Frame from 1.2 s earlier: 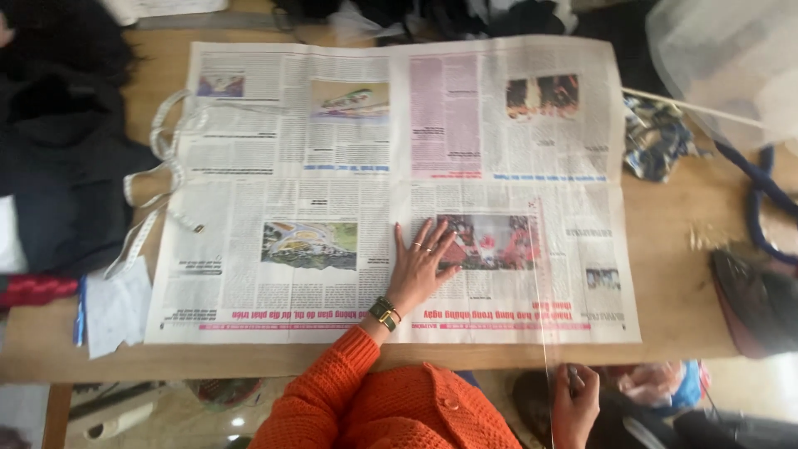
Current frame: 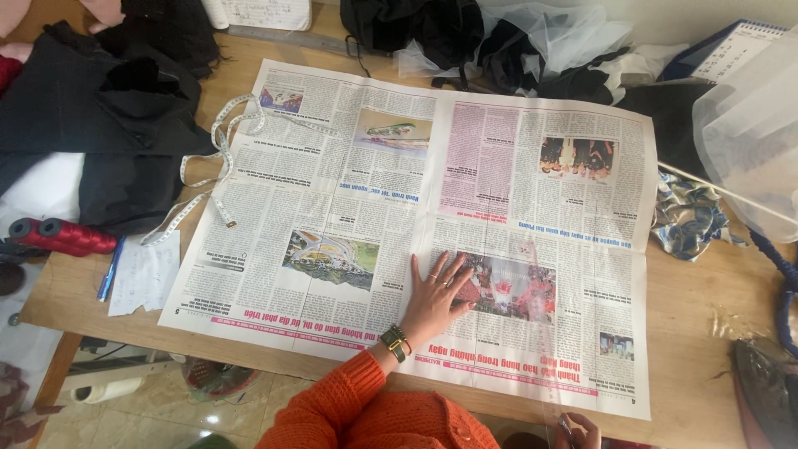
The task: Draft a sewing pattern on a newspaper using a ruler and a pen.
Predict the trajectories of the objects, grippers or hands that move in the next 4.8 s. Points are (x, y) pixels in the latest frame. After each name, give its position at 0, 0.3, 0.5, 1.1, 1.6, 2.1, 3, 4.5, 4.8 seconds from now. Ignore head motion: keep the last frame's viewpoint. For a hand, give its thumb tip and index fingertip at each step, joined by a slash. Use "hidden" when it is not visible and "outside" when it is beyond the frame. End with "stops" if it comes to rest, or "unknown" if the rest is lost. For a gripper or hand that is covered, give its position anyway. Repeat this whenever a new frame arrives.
long clear plastic ruler: (555, 389) (552, 390) (552, 393) (560, 408) (562, 446) outside outside outside outside
dark pen: (567, 427) (565, 424) (567, 425) outside outside outside (612, 447) stops
left hand: (475, 303)/(473, 267) (500, 317)/(495, 273) (527, 330)/(526, 283) (562, 342)/(568, 299) (563, 355)/(576, 308) (580, 355)/(588, 327) (581, 343)/(584, 318) (585, 351)/(585, 326) (583, 351)/(585, 325)
right hand: (561, 416)/(569, 417) (559, 411)/(563, 416) (558, 414)/(566, 417) outside outside outside (600, 436)/(610, 437) (598, 429)/(604, 432) (596, 427)/(604, 431)

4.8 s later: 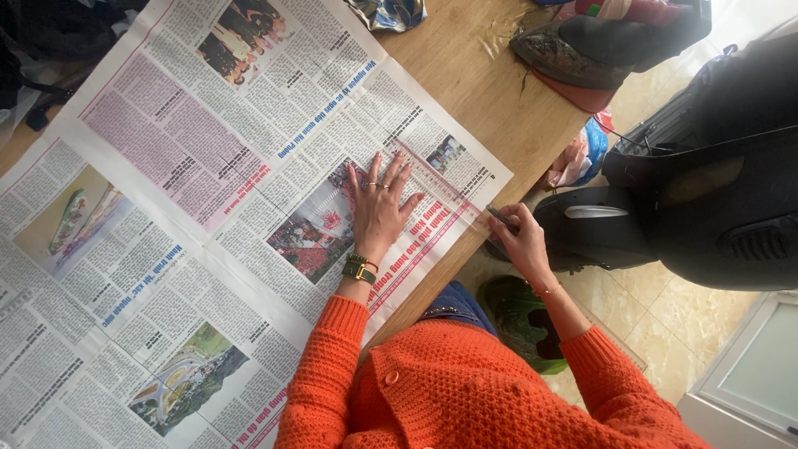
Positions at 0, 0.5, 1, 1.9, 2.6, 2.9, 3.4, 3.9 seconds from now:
long clear plastic ruler: (517, 253) (515, 252) (505, 247) (503, 245) (512, 252) (510, 254) (496, 246) (498, 241)
dark pen: (504, 220) (503, 217) (489, 132) (452, 102) (526, 156) (460, 143) (429, 131) (436, 128)
right hand: (487, 222)/(494, 216) (488, 221)/(494, 215) (458, 131)/(449, 138) (429, 104)/(426, 108) (505, 147)/(501, 149) (426, 139)/(435, 139) (403, 126)/(411, 130) (411, 121)/(416, 129)

